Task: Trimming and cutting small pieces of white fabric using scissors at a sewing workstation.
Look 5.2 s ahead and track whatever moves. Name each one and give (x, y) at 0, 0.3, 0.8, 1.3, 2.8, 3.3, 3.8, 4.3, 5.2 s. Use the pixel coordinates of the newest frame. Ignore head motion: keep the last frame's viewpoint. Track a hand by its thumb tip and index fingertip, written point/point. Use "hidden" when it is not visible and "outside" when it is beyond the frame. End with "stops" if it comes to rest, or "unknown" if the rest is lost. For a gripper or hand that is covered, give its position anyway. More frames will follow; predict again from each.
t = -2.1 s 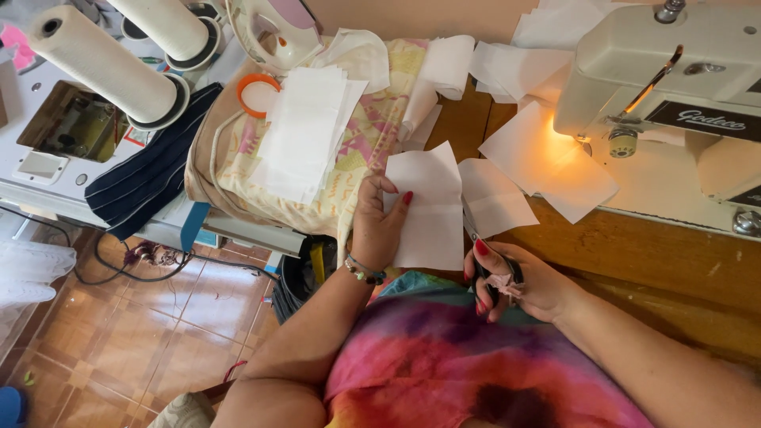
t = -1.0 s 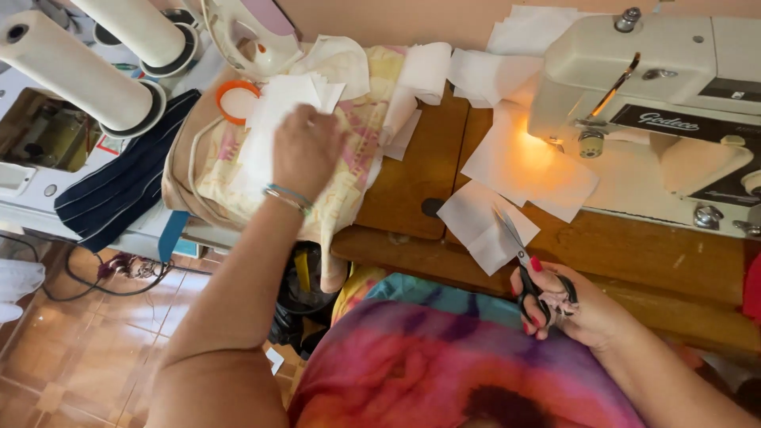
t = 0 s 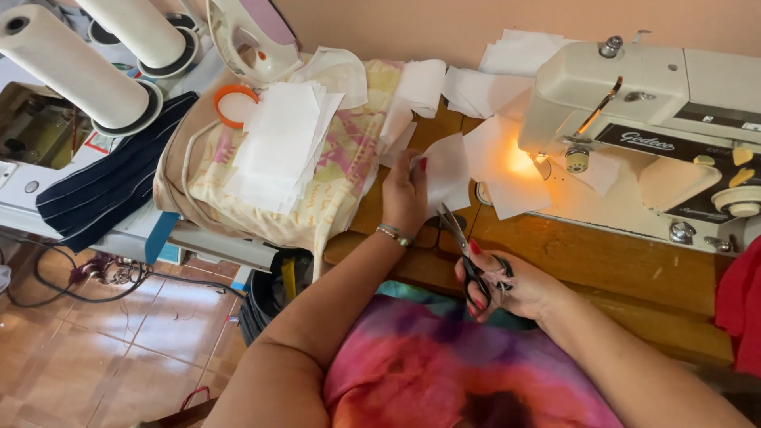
black-handled scissors: (467, 252) (485, 260) (464, 248) (449, 260) (496, 273) (495, 270) (461, 243) (468, 262) (505, 274)
white fabric piece: (442, 176) (415, 199) (400, 220) (384, 230) (280, 144) (280, 144) (280, 144) hidden hidden
white fabric piece: (505, 172) (486, 187) (470, 201) (455, 215) (446, 210) (437, 197) (418, 203) (313, 113) (279, 140)
white fabric piece: hidden (515, 205) (515, 205) (515, 205) (515, 205) (515, 205) (515, 205) (515, 205) (493, 219)
left hand: (422, 163)/(423, 156) (390, 183)/(392, 175) (369, 202)/(369, 196) (361, 200)/(360, 193) (427, 200)/(390, 182) (421, 200)/(411, 190) (395, 208)/(390, 213) (291, 104)/(286, 129) (457, 203)/(437, 197)
right hand: (487, 237)/(473, 267) (510, 262)/(491, 279) (488, 265)/(456, 259) (448, 269)/(450, 285) (494, 284)/(484, 299) (501, 278)/(488, 284) (472, 240)/(459, 241) (464, 267)/(467, 292) (515, 266)/(512, 309)

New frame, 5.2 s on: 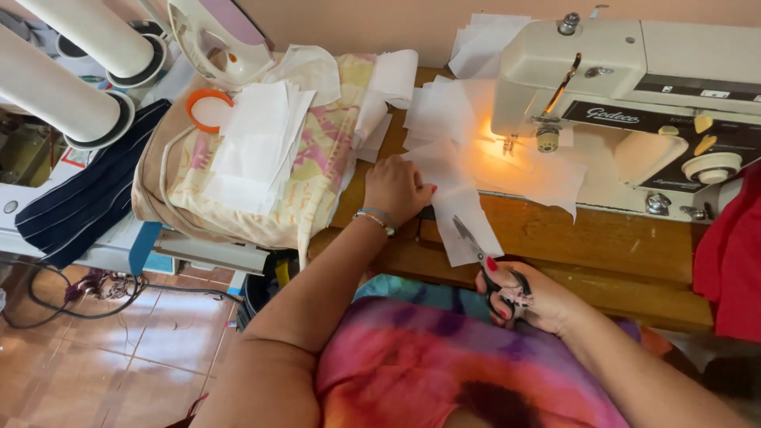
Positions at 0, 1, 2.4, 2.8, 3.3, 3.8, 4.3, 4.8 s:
black-handled scissors: (484, 258) (444, 244) (430, 245) (426, 243) (437, 241) (452, 240) (456, 255) (458, 253)
white fabric piece: (455, 204) (371, 226) (369, 253) (378, 257) (294, 213) (241, 110) (266, 135) (250, 146)
white fabric piece: hidden (419, 195) (419, 195) (419, 195) (419, 195) (419, 195) (419, 195) (429, 225)
left hand: (435, 192)/(416, 187) (370, 211)/(345, 190) (377, 257)/(374, 215) (382, 266)/(376, 221) (302, 190)/(298, 121) (227, 124)/(241, 85) (254, 152)/(263, 111) (406, 206)/(394, 196)
right hand: (494, 250)/(493, 292) (465, 246)/(447, 261) (430, 252)/(433, 270) (421, 256)/(428, 275) (428, 266)/(430, 264) (447, 255)/(452, 270) (458, 263)/(461, 295) (471, 251)/(457, 285)

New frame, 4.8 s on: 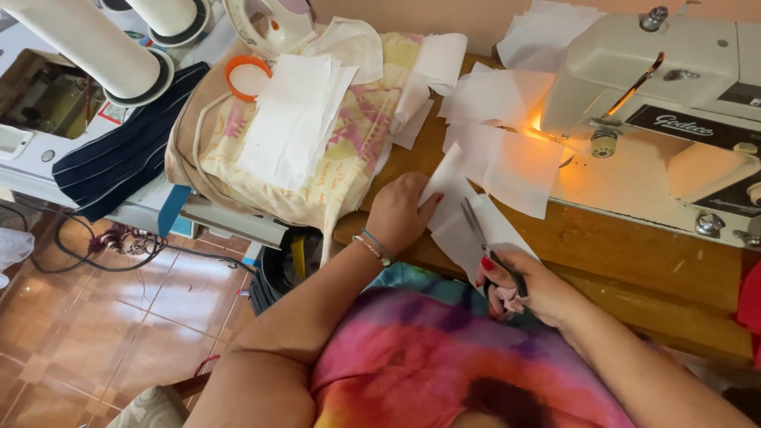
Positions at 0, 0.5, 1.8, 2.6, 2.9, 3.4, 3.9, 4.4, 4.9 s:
black-handled scissors: (486, 251) (473, 261) (475, 216) (519, 259) (485, 261) (501, 229) (461, 205) (493, 220) (535, 252)
white fabric piece: (467, 220) (428, 207) (359, 148) (292, 122) (292, 122) (292, 122) (292, 122) hidden hidden
white fabric piece: (523, 172) (523, 172) (523, 172) (523, 172) (495, 203) (427, 181) (403, 193) (294, 115) (291, 112)
white fabric piece: hidden hidden hidden hidden hidden (497, 149) (478, 172) stops
left hand: (439, 197)/(427, 185) (424, 173)/(414, 175) (352, 89)/(340, 87) (410, 146)/(387, 147) (470, 185)/(448, 181) (394, 164)/(393, 168) (383, 167)/(385, 183) (284, 87)/(281, 98) (335, 110)/(340, 91)
right hand: (501, 251)/(480, 283) (473, 269)/(467, 277) (471, 232)/(472, 244) (543, 256)/(521, 282) (506, 264)/(488, 276) (521, 238)/(487, 263) (461, 190)/(457, 216) (490, 236)/(493, 254) (533, 258)/(534, 284)

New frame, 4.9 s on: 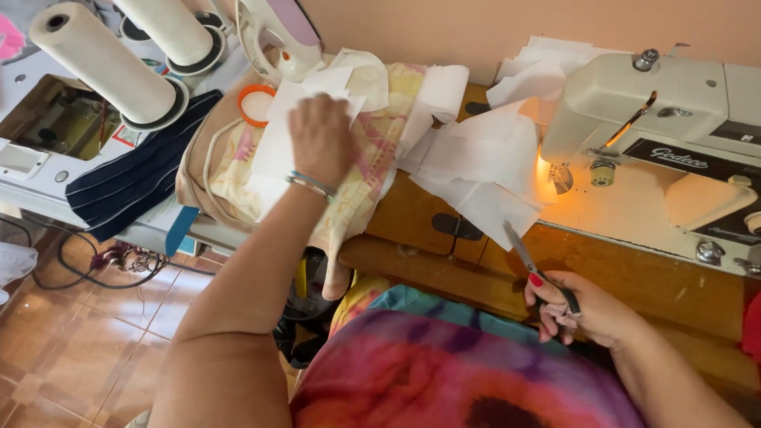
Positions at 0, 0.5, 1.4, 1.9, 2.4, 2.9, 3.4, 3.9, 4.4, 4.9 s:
black-handled scissors: (534, 271) (498, 292) (491, 200) (504, 208) (503, 208) (522, 225) (504, 240) (450, 241) (430, 220) (439, 230)
white fabric piece: (487, 202) (464, 213) (364, 147) (327, 111) (309, 121) (301, 135) (301, 135) (301, 135) (301, 135) hidden
white fabric piece: hidden hidden (441, 238) (434, 236) (434, 236) (442, 239) (413, 208) (398, 194) (392, 181) (360, 163)
left hand: (338, 130)/(344, 112) (455, 196)/(437, 192) (415, 225)/(406, 202) (366, 141)/(356, 87) (344, 130)/(325, 106) (446, 217)/(423, 210) (408, 181)/(403, 185) (388, 172)/(382, 183) (381, 165)/(376, 183) (361, 137)/(351, 139)
right hand: (532, 278)/(533, 304) (489, 305)/(497, 322) (479, 226)/(498, 189) (484, 234)/(510, 201) (487, 232)/(512, 198) (492, 241)/(523, 211) (481, 263)/(473, 265) (468, 255)/(436, 273) (432, 225)/(421, 251) (435, 230)/(424, 255)

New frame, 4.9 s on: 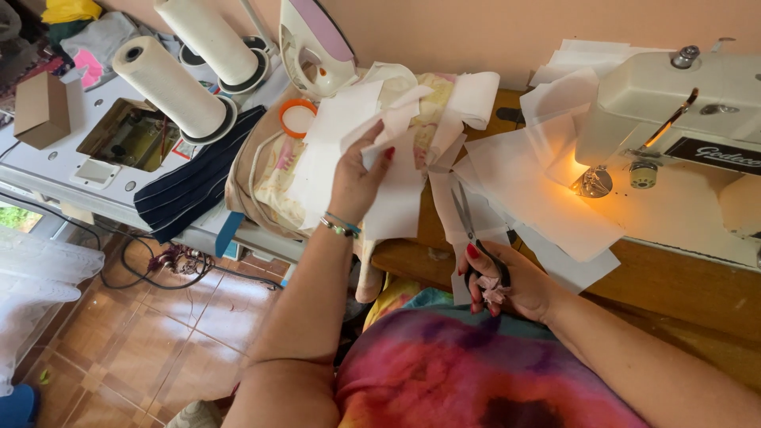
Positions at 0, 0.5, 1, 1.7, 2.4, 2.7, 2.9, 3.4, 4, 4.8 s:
black-handled scissors: (473, 240) (500, 242) (543, 245) (552, 243) (494, 244) (478, 238) (478, 236) (499, 258) (526, 275) (523, 246)
white fabric piece: (395, 176) (348, 144) (364, 145) (339, 156) (339, 156) (339, 156) (339, 156) hidden hidden hidden
white fabric piece: (455, 226) (455, 226) (455, 226) (497, 244) (440, 203) (428, 198) (426, 197) (350, 155) (340, 157) (340, 157)
white fabric piece: hidden hidden hidden hidden hidden hidden hidden hidden (478, 243) (464, 227)
white fabric piece: hidden hidden hidden hidden hidden hidden hidden (509, 210) (509, 210) (519, 188)
left hand: (395, 151)/(386, 154) (351, 120)/(330, 122) (372, 124)/(336, 124) (479, 233)/(444, 222) (405, 187)/(390, 156) (397, 193)/(387, 162) (392, 193)/(379, 163) (329, 122)/(321, 115) (471, 202)/(450, 196) (446, 213)/(458, 185)
right hand: (469, 240)/(458, 265) (510, 240)/(485, 281) (526, 263)/(530, 270) (530, 256)/(535, 278) (497, 242)/(486, 269) (482, 218)/(473, 259) (476, 222)/(474, 252) (502, 258)/(493, 284) (545, 301)/(512, 296) (524, 244)/(504, 272)

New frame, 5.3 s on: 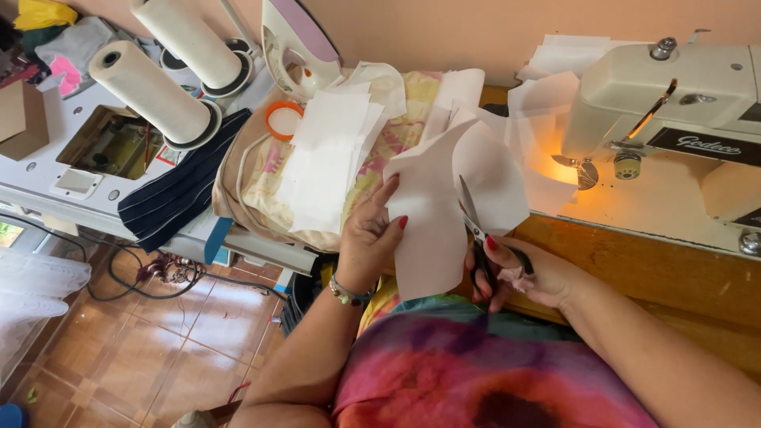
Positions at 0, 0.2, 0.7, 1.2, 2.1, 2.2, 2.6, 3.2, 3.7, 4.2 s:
black-handled scissors: (480, 235) (468, 220) (492, 240) (527, 251) (476, 253) (467, 241) (472, 246) (521, 260) (503, 270) (502, 265)
white fabric piece: (427, 220) (420, 219) (339, 167) (329, 157) (329, 157) (329, 157) (329, 157) hidden hidden hidden
white fabric piece: (491, 178) (491, 178) (491, 178) (468, 208) (419, 212) (419, 217) (401, 214) (338, 154) (329, 157) (329, 157)
white fabric piece: hidden hidden hidden hidden (489, 208) (489, 208) (489, 208) (489, 208) (488, 207) (429, 209)
white fabric piece: hidden hidden hidden hidden (532, 160) (532, 160) (532, 160) (532, 160) (532, 160) (504, 214)
left hand: (401, 220)/(393, 180) (396, 220)/(386, 178) (329, 154)/(328, 113) (444, 200)/(422, 180) (412, 214)/(401, 186) (411, 215)/(397, 186) (391, 208)/(379, 174) (341, 158)/(331, 119) (470, 217)/(449, 208) (410, 190)/(411, 202)
right hand: (501, 242)/(465, 267) (484, 214)/(467, 248) (484, 266)/(474, 292) (522, 259)/(518, 280) (500, 267)/(487, 274) (485, 253)/(472, 265) (479, 236)/(488, 276) (521, 267)/(518, 306) (511, 271)/(497, 290) (509, 275)/(491, 289)

